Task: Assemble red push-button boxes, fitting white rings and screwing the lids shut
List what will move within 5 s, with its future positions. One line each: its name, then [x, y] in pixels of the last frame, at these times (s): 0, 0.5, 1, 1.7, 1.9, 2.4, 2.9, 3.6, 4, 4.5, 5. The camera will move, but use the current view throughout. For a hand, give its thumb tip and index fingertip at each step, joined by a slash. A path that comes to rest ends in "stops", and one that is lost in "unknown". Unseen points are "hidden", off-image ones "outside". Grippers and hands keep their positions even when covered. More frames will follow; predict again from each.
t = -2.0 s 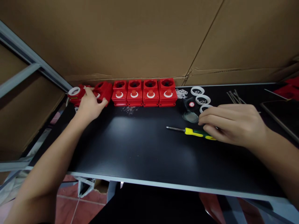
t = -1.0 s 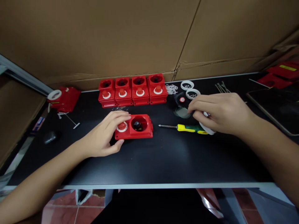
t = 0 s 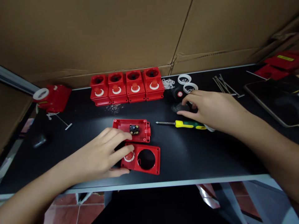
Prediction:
red box base with switch: [132, 130] [131, 119] stops
red lid with push button: [140, 158] [142, 148] [139, 145] [140, 142] [141, 140] [145, 143] stops
white threaded ring: [209, 128] [209, 123] [209, 123] [210, 117] [211, 111] [169, 125] [152, 137] [149, 141] stops
left hand: [128, 165]/[131, 150] [131, 151]/[135, 141] [130, 158]/[127, 139] [128, 151]/[127, 139] [127, 150]/[127, 139] [133, 153]/[130, 138] [147, 155]/[141, 137] stops
right hand: [179, 112]/[184, 106] [200, 90]/[203, 92] [209, 131]/[199, 113] [210, 123]/[198, 112] [213, 122]/[206, 115] [177, 134]/[174, 134] [151, 149]/[152, 129] [153, 155]/[152, 138] [153, 155]/[152, 138] [152, 155]/[150, 137] [153, 155]/[156, 143]

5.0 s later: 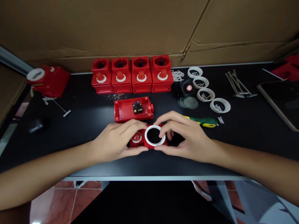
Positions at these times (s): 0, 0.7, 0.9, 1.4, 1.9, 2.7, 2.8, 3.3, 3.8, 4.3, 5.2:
right hand: [156, 149]/[160, 137] [161, 149]/[157, 133] [160, 149]/[157, 133] [154, 152]/[152, 130] [164, 147]/[156, 132] [163, 149]/[155, 132] [166, 146]/[156, 131] [162, 145]/[156, 129] [163, 144]/[165, 133] [168, 133]/[157, 127] [167, 135]/[169, 136]

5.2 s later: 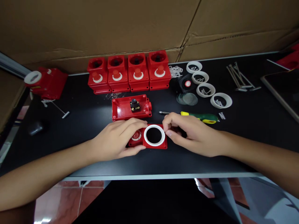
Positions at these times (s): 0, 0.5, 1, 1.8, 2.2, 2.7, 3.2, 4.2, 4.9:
right hand: [165, 133]/[168, 134] [165, 133]/[154, 128] [165, 135]/[168, 135] [165, 134]/[154, 128] [166, 134]/[167, 135] [165, 134]/[151, 126] [166, 134]/[162, 131] [166, 135]/[158, 130] [164, 135]/[149, 126]

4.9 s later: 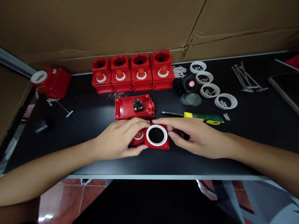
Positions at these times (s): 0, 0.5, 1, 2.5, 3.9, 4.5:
right hand: [167, 135]/[152, 126] [168, 135]/[162, 131] [169, 135]/[162, 128] [167, 136]/[151, 131] [167, 136]/[162, 133] [171, 134]/[174, 131]

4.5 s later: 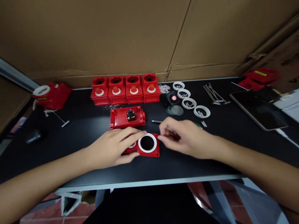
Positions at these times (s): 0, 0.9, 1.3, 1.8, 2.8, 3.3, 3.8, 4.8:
black insert with red label: [173, 98] [173, 98] [173, 98] [175, 97] [177, 98] [178, 98] [179, 92] [131, 113]
left hand: [136, 150]/[145, 135] [141, 160]/[142, 139] [140, 160]/[142, 138] [138, 159]/[142, 138] [138, 157]/[144, 138] [137, 158]/[144, 138] [138, 158]/[143, 138] [136, 155]/[141, 136]
right hand: [159, 137]/[162, 136] [179, 116]/[180, 117] [181, 109]/[182, 107] [169, 106]/[169, 94] [174, 101]/[171, 97] [172, 100]/[174, 96] [181, 89]/[181, 89] [146, 113]/[147, 112]

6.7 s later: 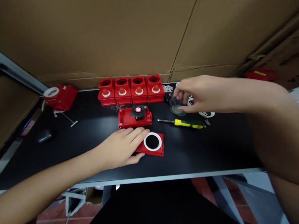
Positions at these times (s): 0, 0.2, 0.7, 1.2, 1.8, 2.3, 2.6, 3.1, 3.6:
red lid with push button: [147, 143] [147, 143] [147, 143] [147, 143] [147, 143] [147, 143] [147, 143] [148, 143] [133, 109]
white threaded ring: [152, 141] [152, 141] [152, 141] [152, 141] [152, 141] [152, 141] [152, 141] [153, 142] [129, 104]
clear glass disc: hidden [155, 107] [139, 110] [139, 110] [138, 110] [138, 110] [138, 110] [138, 110] hidden
left hand: [141, 150]/[148, 133] [141, 151]/[148, 133] [142, 151]/[149, 134] [143, 151]/[148, 134] [142, 151]/[148, 133] [143, 152]/[147, 134] [142, 150]/[148, 133] [144, 151]/[148, 135] [132, 125]/[123, 98]

